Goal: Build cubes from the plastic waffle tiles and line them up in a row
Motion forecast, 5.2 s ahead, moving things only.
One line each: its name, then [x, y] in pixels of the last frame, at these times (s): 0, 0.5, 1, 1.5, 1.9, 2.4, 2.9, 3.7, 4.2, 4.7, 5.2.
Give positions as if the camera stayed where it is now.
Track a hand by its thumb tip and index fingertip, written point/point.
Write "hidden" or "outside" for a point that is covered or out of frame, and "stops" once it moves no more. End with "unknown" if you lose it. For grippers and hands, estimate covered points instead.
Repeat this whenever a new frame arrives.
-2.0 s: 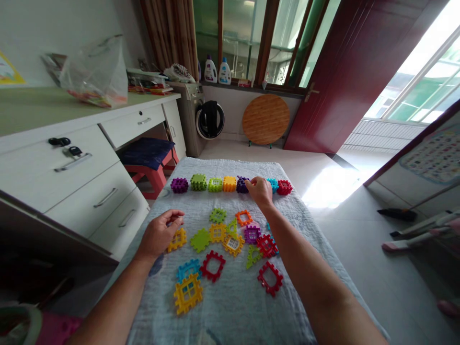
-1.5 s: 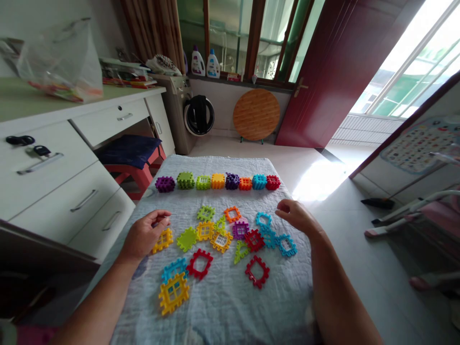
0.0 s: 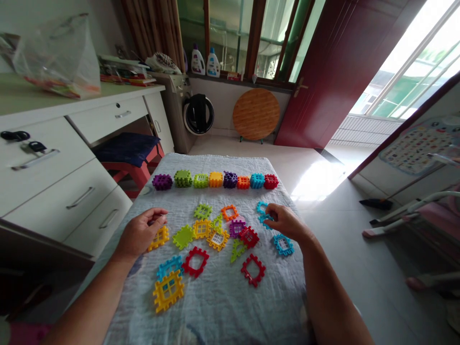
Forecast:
light blue square frame tile: [262, 207] [262, 207] [262, 207] [262, 207] [262, 209] [262, 209] [262, 209] [258, 177] [257, 177] hidden hidden
light blue waffle tile: [264, 220] [256, 225] [255, 225] [259, 218] [263, 205] [263, 205] [263, 206] [259, 175] stops
right hand: [267, 223]/[268, 220] [261, 233]/[261, 221] [265, 223]/[263, 211] [259, 226]/[258, 210] [264, 214]/[263, 200] [261, 213]/[264, 201] [262, 215]/[264, 203] [261, 182]/[258, 172] [260, 183]/[257, 169] [254, 216]/[248, 204] [239, 218]/[232, 217]

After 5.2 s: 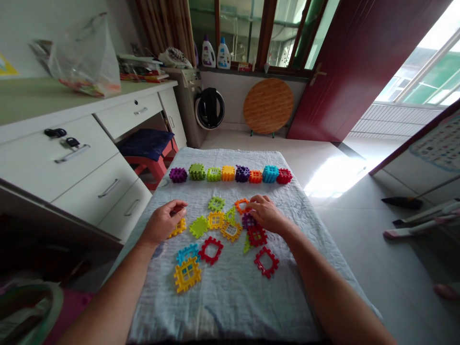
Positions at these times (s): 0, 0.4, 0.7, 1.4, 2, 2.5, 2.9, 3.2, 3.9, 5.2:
orange square frame tile: [243, 206] [253, 205] [253, 206] [261, 203] [259, 179] [256, 174] stops
yellow waffle tile: [178, 227] [178, 227] [178, 228] [174, 226] [177, 220] [177, 221] [175, 224] [175, 226] [178, 223] [189, 217]
left hand: [187, 211]/[187, 207] [191, 219]/[193, 209] [186, 212]/[187, 207] [180, 235]/[183, 218] [186, 225]/[188, 211] [186, 225]/[188, 212] [181, 233]/[186, 213] [179, 231]/[185, 213] [180, 231]/[189, 208] [189, 287]/[195, 266]
right hand: [252, 212]/[245, 210] [259, 206]/[258, 209] [253, 210]/[257, 208] [259, 208]/[261, 200] [258, 187]/[258, 177] [257, 180]/[255, 170] [256, 181]/[255, 170] [256, 181]/[255, 170] [262, 192]/[259, 187] [264, 210]/[261, 206]

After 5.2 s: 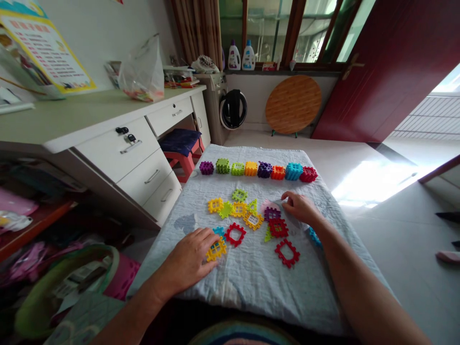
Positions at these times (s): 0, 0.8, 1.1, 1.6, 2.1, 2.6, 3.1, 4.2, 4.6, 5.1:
yellow waffle tile: [216, 205] [216, 205] [216, 205] [216, 205] [216, 203] [217, 203] [239, 168] [254, 166] [254, 167] hidden
yellow four-pane window tile: [216, 249] [205, 218] [206, 219] [209, 204] [214, 201] [216, 201] [238, 166] [254, 163] stops
left hand: [216, 260]/[221, 244] [204, 229]/[209, 211] [206, 226]/[208, 214] [211, 211]/[210, 201] [213, 211]/[216, 197] [213, 207]/[216, 200] [236, 173]/[237, 164] [252, 172]/[252, 167] [249, 175]/[252, 166] [251, 173]/[255, 153]

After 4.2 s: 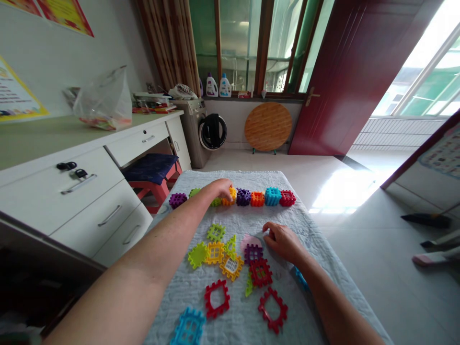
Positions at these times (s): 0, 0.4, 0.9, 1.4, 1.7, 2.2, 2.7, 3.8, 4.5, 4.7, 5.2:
lime green window tile: [216, 233] [216, 233] [216, 233] [216, 233] [216, 233] [216, 233] [216, 233] [216, 233] [211, 234] [209, 237] [206, 227]
solid lime green tile: [197, 255] [197, 255] [197, 255] [197, 255] [200, 254] [205, 252] [198, 252] [192, 246] [192, 250] stops
left hand: [230, 202]/[230, 195] [227, 205]/[230, 194] [228, 204]/[232, 180] [211, 226]/[215, 216] [211, 250]/[215, 244] [215, 260]/[217, 246] [199, 268]/[201, 245] [189, 256]/[198, 235] [204, 235]/[211, 219] [202, 241]/[208, 222] [199, 236]/[208, 220]

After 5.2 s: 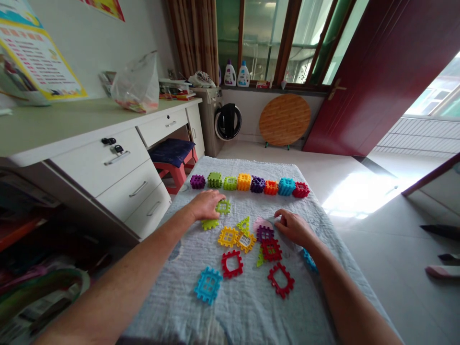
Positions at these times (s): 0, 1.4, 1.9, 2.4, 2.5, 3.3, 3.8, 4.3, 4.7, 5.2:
lime green window tile: [223, 206] [214, 175] stops
solid lime green tile: [210, 223] [210, 223] [210, 220] [217, 215] [221, 204] [233, 180] stops
red window tile: [271, 249] [271, 249] [271, 249] [271, 249] [271, 249] [271, 249] [271, 249] [271, 249] [271, 250] [276, 230]
left hand: [217, 212]/[225, 201] [208, 176]/[215, 168] [208, 230]/[211, 214] [215, 222]/[219, 210] [219, 211]/[223, 199] [228, 185]/[232, 177] [226, 181]/[231, 170] [233, 228]/[239, 221] [228, 224]/[232, 219] [228, 224]/[232, 219]
right hand: [279, 224]/[276, 219] [278, 223]/[275, 219] [278, 223]/[275, 220] [279, 224]/[276, 219] [279, 224]/[275, 219] [279, 224]/[275, 220] [279, 224]/[275, 220] [279, 225]/[275, 220] [269, 243]/[264, 228] [280, 230]/[269, 221]

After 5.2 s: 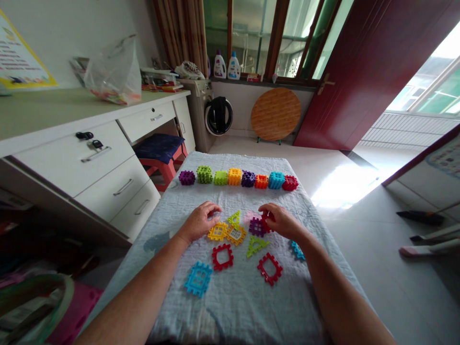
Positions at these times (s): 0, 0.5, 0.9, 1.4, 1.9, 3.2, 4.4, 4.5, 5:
purple window tile: [257, 227] [256, 225] [250, 213] [238, 216] [189, 184] [187, 172] stops
yellow square frame tile: [236, 234] [236, 234] [236, 234] [236, 234] hidden hidden [235, 234] [235, 234] [246, 223]
left hand: [218, 219]/[222, 213] [219, 218]/[222, 213] [241, 229]/[239, 206] [244, 230]/[241, 207] [195, 191]/[191, 180] [186, 180]/[191, 169] [218, 239]/[224, 221] [217, 240]/[223, 221] [214, 239]/[222, 221]
right hand: [269, 221]/[259, 214] [258, 235]/[255, 220] [252, 223]/[250, 205] [257, 220]/[251, 202] [279, 202]/[276, 195] [277, 206]/[273, 202] [241, 239]/[245, 228] [234, 250]/[239, 231] [252, 218]/[248, 214]

